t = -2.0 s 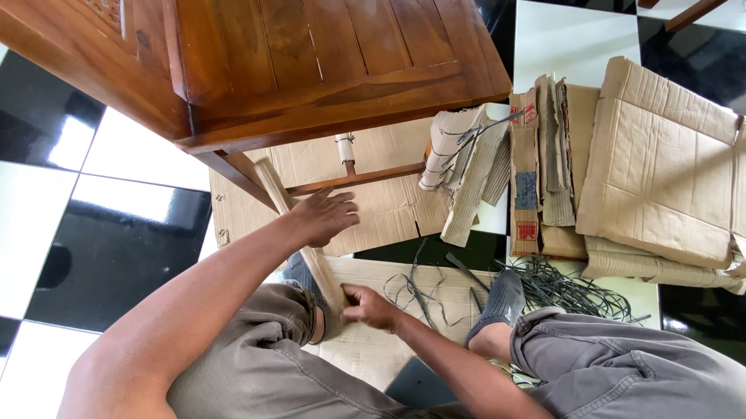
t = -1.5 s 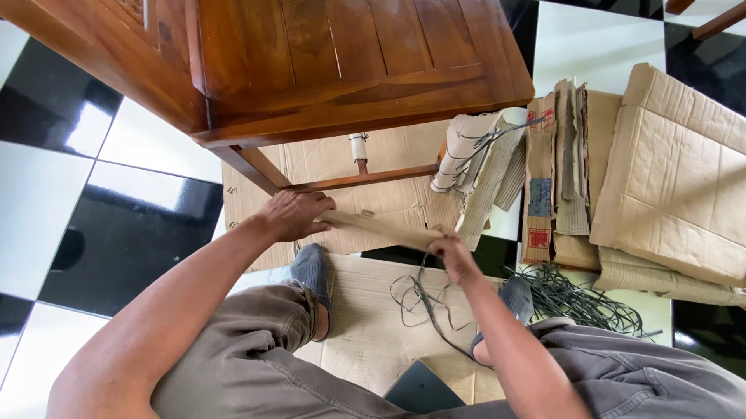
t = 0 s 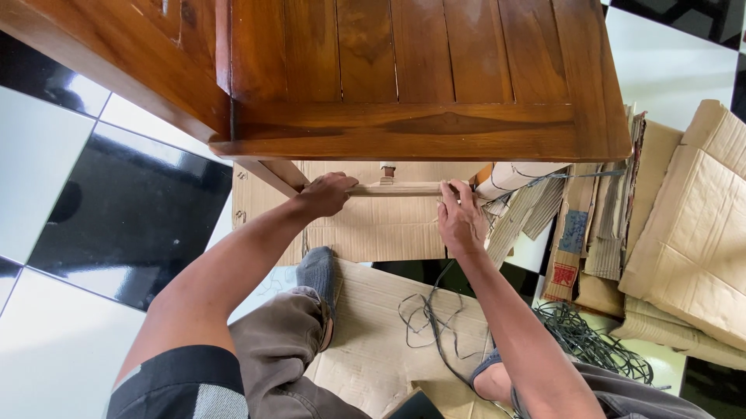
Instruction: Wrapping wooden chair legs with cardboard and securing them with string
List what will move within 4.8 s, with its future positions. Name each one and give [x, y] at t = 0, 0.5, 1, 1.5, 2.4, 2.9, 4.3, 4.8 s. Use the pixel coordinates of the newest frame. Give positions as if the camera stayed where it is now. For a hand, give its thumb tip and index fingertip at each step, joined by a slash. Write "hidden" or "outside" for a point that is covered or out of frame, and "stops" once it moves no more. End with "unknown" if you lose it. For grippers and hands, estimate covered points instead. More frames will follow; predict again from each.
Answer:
short black plastic string: hidden hidden hidden hidden [501, 289] [498, 279] [434, 256] [447, 244]
left hand: [351, 196]/[355, 189] [344, 196]/[352, 181] [363, 221]/[366, 216] [485, 239]/[486, 230] [463, 291]/[467, 289] [495, 273]/[494, 280] [439, 257]/[440, 260] [438, 201]/[446, 187]
right hand: [441, 204]/[442, 181] [445, 215]/[440, 183] [459, 274]/[452, 269] [460, 295]/[458, 285] [540, 299]/[542, 299] [502, 288]/[501, 280] [439, 265]/[438, 260] [452, 245]/[449, 254]

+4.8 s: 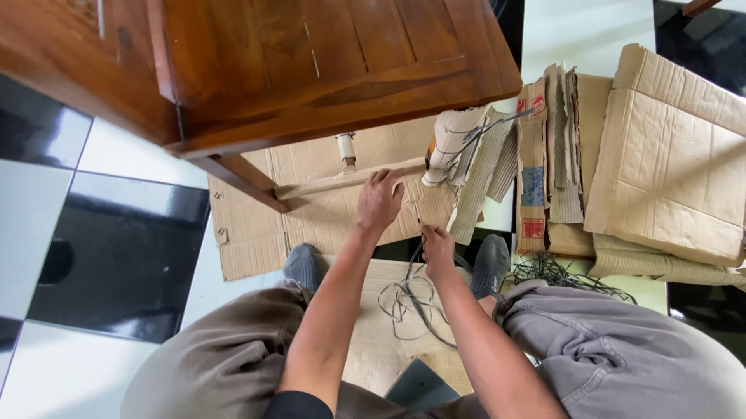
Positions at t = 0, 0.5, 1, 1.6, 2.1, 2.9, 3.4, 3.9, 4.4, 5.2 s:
short black plastic string: [420, 225] [410, 195] [396, 204] [397, 202] [400, 175] [395, 165] [392, 165] [400, 178] stops
left hand: [401, 185]/[405, 172] [396, 185]/[390, 178] [394, 184]/[389, 172] [399, 153]/[386, 162] [401, 160]/[389, 161] [401, 159]/[379, 174] [393, 171]/[389, 175] [395, 164]/[390, 167] [399, 165]/[385, 178] [398, 162]/[388, 167]
right hand: [424, 225]/[423, 234] [413, 192]/[411, 197] [404, 166]/[403, 178] [402, 168]/[403, 180] [400, 178]/[399, 180] [400, 150]/[401, 151] [395, 151]/[396, 153] [405, 196]/[405, 196] [395, 180]/[395, 179] [404, 189]/[401, 193]

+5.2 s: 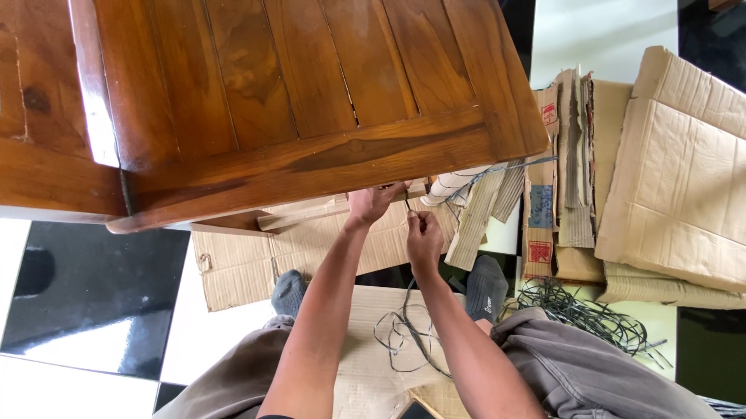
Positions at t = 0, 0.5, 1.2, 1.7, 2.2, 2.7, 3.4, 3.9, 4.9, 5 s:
short black plastic string: [408, 201] [409, 202] [414, 194] [414, 194] [416, 195] [416, 195] [411, 197] [410, 196] [406, 189] [409, 186]
left hand: [406, 186]/[395, 190] [411, 193]/[409, 189] [413, 197]/[410, 193] [409, 194]/[409, 191] [410, 197]/[411, 191] [417, 193]/[414, 185] [400, 184]/[395, 183] stops
right hand: [413, 213]/[409, 217] [411, 207]/[414, 211] [416, 196]/[415, 198] [417, 198]/[418, 199] [419, 202]/[418, 200] [421, 197]/[418, 199] [417, 203]/[418, 205] [415, 209]/[414, 200] [405, 193]/[408, 191] [408, 192]/[411, 192]

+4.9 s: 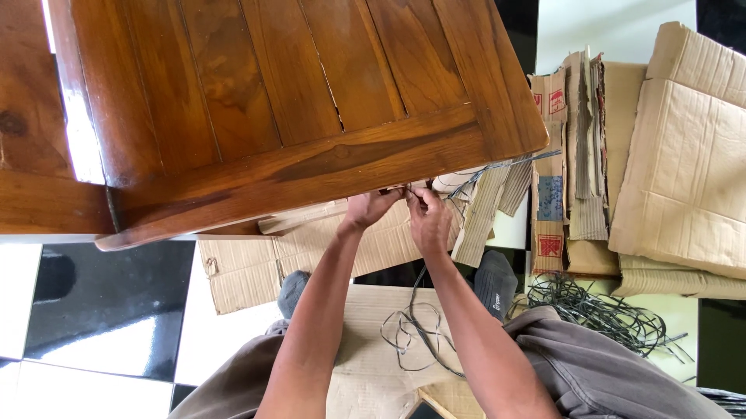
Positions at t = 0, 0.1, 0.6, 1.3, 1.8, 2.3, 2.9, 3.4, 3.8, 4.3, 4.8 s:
right hand: [406, 194]/[410, 192] [409, 193]/[412, 193] [414, 192]/[419, 195] [411, 193]/[412, 189] [411, 194]/[411, 192] [410, 195]/[410, 191] [409, 198]/[410, 193] [409, 196]/[410, 192] [409, 195]/[410, 191] [412, 211]/[410, 215] [409, 219]/[410, 222]

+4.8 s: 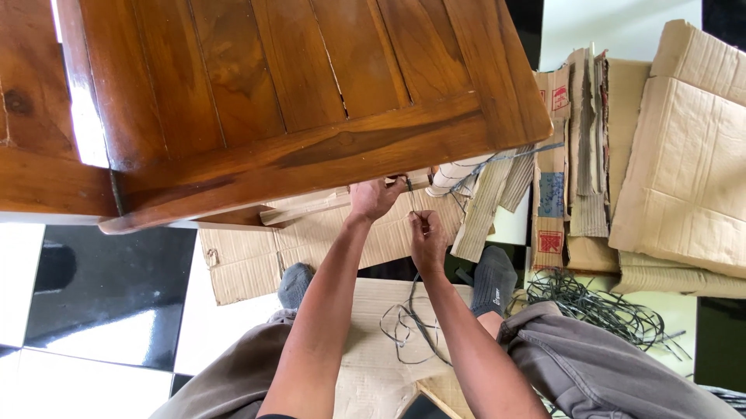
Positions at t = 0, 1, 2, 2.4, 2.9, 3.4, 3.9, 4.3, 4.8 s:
folded cardboard strip: [342, 200] [357, 206] [357, 206] [357, 206] [357, 206] [357, 206] [357, 206] [354, 204] [352, 202]
short black plastic string: hidden [548, 267] [541, 260] [485, 265] [425, 261] [399, 248] [413, 241] [415, 249] [402, 248]
left hand: [402, 181]/[392, 182] [467, 271]/[467, 256] [498, 271]/[499, 262] [488, 256]/[485, 248] [414, 244]/[416, 241] [418, 257]/[416, 255] [414, 252]/[414, 250] [383, 202]/[381, 184] [376, 194]/[372, 197]
right hand: [412, 214]/[413, 218] [561, 255]/[561, 251] [580, 254]/[585, 240] [487, 279]/[489, 262] [446, 299]/[445, 286] [411, 250]/[413, 242] [411, 237]/[411, 237] [410, 241]/[411, 242] [388, 211]/[391, 212]

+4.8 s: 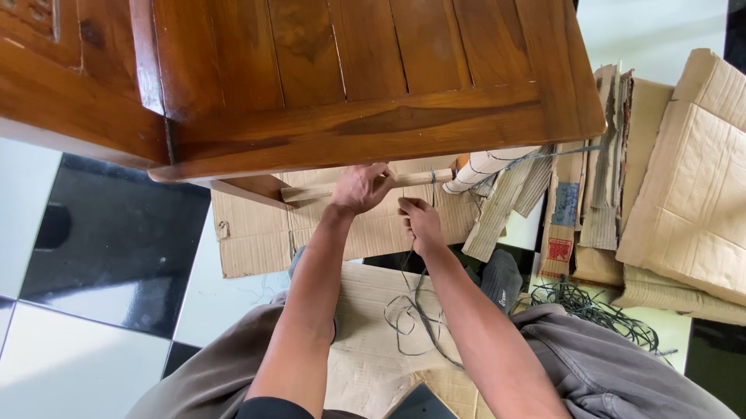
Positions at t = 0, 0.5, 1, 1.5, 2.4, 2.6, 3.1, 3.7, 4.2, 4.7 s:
short black plastic string: [409, 239] [399, 220] [390, 196] [386, 194] [386, 181] [385, 182] [387, 186] [386, 189] stops
right hand: [400, 199]/[402, 202] [392, 189]/[395, 184] [389, 199]/[388, 199] [384, 203]/[380, 206] [400, 154]/[389, 165] [413, 147]/[390, 169] [376, 201]/[395, 179] [386, 195]/[381, 198] [388, 210]/[385, 213] [394, 207]/[388, 203]

